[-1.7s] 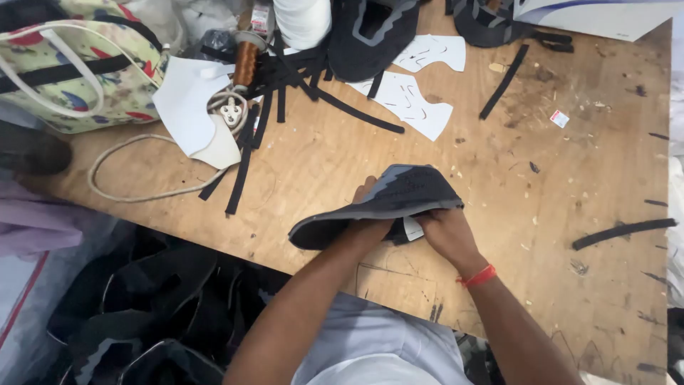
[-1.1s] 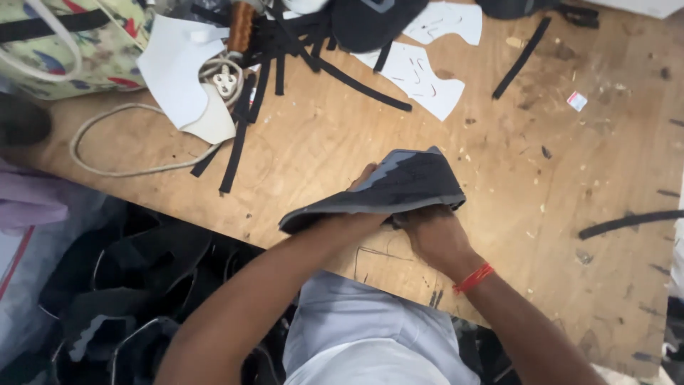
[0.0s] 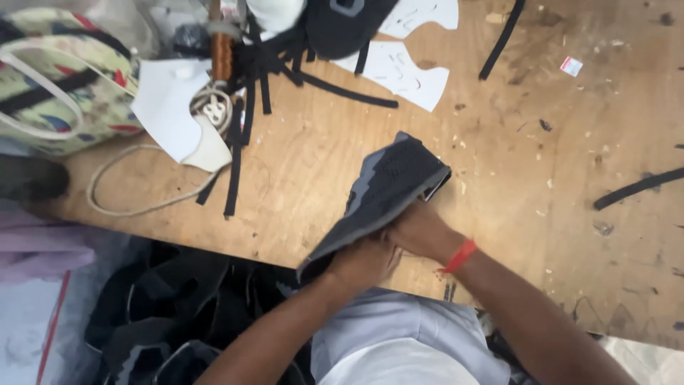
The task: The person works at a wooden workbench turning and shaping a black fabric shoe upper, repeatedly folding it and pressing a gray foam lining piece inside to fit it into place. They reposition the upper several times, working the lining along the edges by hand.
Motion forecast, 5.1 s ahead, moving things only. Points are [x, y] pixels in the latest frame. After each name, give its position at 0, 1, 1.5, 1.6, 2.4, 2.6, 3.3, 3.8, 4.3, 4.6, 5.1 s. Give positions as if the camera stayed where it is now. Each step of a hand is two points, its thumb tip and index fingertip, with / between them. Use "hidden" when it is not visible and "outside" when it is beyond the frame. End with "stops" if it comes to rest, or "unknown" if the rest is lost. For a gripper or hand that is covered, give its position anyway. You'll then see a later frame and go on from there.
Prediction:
black fabric shoe upper with gray trim: [379, 198] [410, 175] [418, 180] [418, 182] [424, 180] [432, 179] [427, 190] [427, 185] [437, 177] [430, 174] [424, 165]
left hand: [398, 257]/[388, 245] [398, 195]/[361, 156] [374, 195]/[373, 168] [370, 194]/[370, 165] [384, 200]/[385, 174] [393, 201]/[390, 183] [382, 228]/[388, 201] [414, 238]/[403, 196] [408, 271]/[407, 210] [425, 263]/[412, 207] [426, 263]/[412, 213]
right hand: [386, 226]/[371, 201] [405, 253]/[397, 241] [404, 189]/[388, 172] [410, 188]/[392, 170] [400, 174]/[397, 155] [419, 180]/[410, 164] [427, 203]/[417, 181] [432, 230]/[407, 220] [429, 184]/[421, 159] [397, 199]/[381, 182] [382, 197]/[366, 182]

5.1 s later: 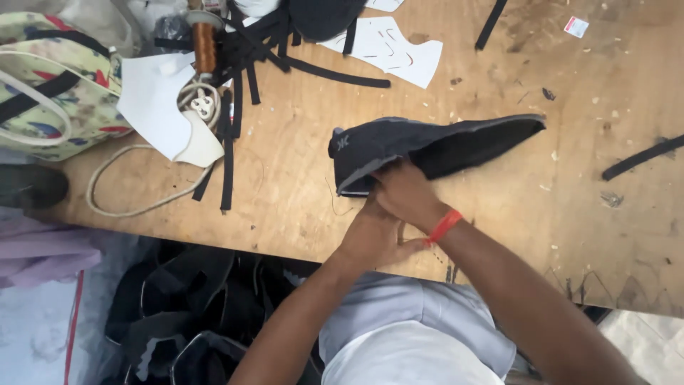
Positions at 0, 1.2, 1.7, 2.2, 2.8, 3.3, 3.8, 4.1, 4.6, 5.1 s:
black fabric shoe upper with gray trim: [324, 16] [324, 16] outside [456, 173] [425, 335] outside [377, 154] [375, 145] [422, 135] [429, 137]
left hand: [431, 248]/[413, 198] [345, 40]/[354, 21] outside [455, 207]/[442, 198] [378, 159]/[379, 92] [457, 140]/[469, 104] [408, 178]/[413, 145] [405, 172]/[399, 142] [410, 180]/[407, 166] [411, 174]/[415, 167]

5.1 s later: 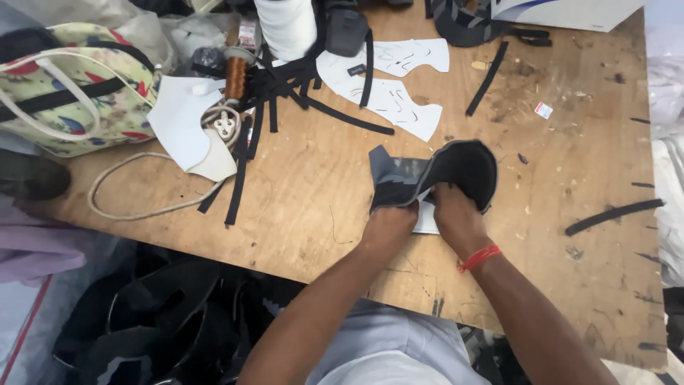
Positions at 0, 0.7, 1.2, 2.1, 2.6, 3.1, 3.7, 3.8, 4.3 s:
black fabric shoe upper with gray trim: [433, 176] [431, 175] [425, 174] [416, 174] [428, 194] [435, 195] [410, 163] [406, 167] [406, 201]
left hand: [405, 216]/[408, 211] [407, 210]/[410, 201] [420, 216]/[417, 188] [421, 224]/[415, 203] [428, 203]/[429, 183] [430, 235]/[428, 202] [409, 191]/[410, 191] [398, 182]/[400, 183] [384, 239]/[391, 227]
right hand: [437, 197]/[436, 195] [423, 208]/[431, 186] [423, 195]/[420, 196] [418, 210]/[419, 211] [430, 201]/[420, 190] [427, 208]/[423, 202] [427, 230]/[417, 203] [429, 229]/[415, 200] [410, 224]/[405, 210]

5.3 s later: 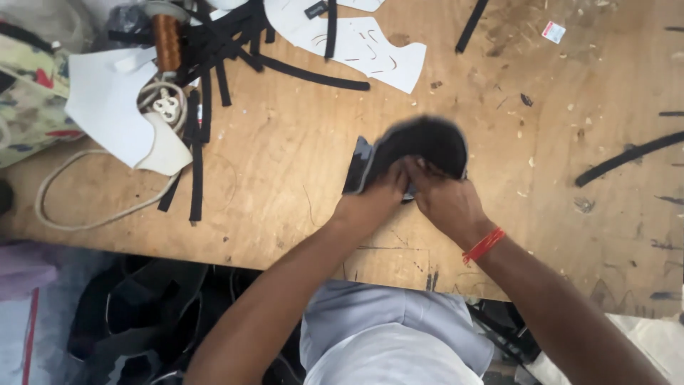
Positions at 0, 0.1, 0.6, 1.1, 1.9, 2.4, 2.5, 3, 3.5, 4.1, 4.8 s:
black fabric shoe upper with gray trim: [408, 153] [403, 165] [413, 165] [417, 154] [349, 157] [344, 172] [344, 175] [342, 161] [354, 154] [353, 159] [363, 180]
left hand: [385, 185]/[396, 160] [382, 198]/[393, 170] [385, 217]/[396, 188] [387, 212]/[395, 198] [364, 170]/[368, 148] [361, 190]/[368, 157] [360, 191]/[367, 156] [366, 161]/[372, 148] [373, 165]/[379, 146] [359, 166]/[363, 154] [356, 191]/[360, 174]
right hand: [419, 185]/[411, 156] [423, 188]/[410, 165] [424, 185]/[409, 168] [437, 180]/[422, 168] [382, 186]/[381, 162] [390, 180]/[379, 159] [388, 184]/[373, 159] [388, 182]/[381, 170] [395, 183]/[390, 172] [386, 192]/[375, 169] [384, 231]/[376, 200]

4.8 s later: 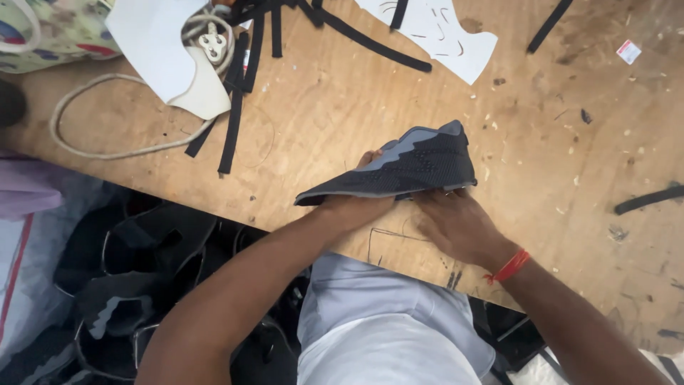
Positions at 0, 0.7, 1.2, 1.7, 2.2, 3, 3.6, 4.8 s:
black fabric shoe upper with gray trim: [401, 169] [413, 163] [403, 159] [368, 166] [441, 164] [454, 158] [467, 152] [470, 160]
left hand: [391, 179]/[396, 162] [399, 210]/[403, 183] [405, 219]/[415, 192] [412, 201]/[412, 163] [407, 197]/[403, 170] [403, 165]/[397, 155] [427, 173]/[418, 173] [416, 175]/[418, 161]
right hand: [416, 225]/[412, 192] [421, 187]/[418, 177] [421, 200]/[404, 175] [436, 150]/[426, 130] [436, 197]/[419, 175] [418, 170]/[431, 142] [443, 155]/[444, 133] [449, 171]/[447, 149]

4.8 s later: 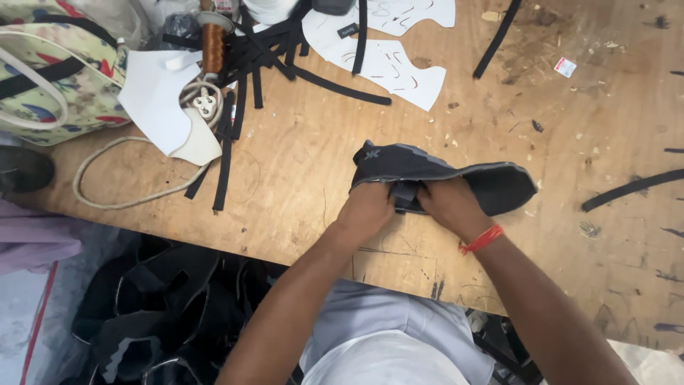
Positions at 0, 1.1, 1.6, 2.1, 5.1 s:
black fabric shoe upper with gray trim: [438, 176] [436, 187] [428, 193] [437, 193] hidden
left hand: [392, 195]/[394, 183] [409, 228]/[400, 198] [420, 243]/[405, 196] [419, 268]/[411, 218] unknown
right hand: [422, 188]/[417, 169] [435, 203]/[424, 185] [430, 235]/[409, 219] [414, 215]/[410, 196] [361, 209]/[362, 206]

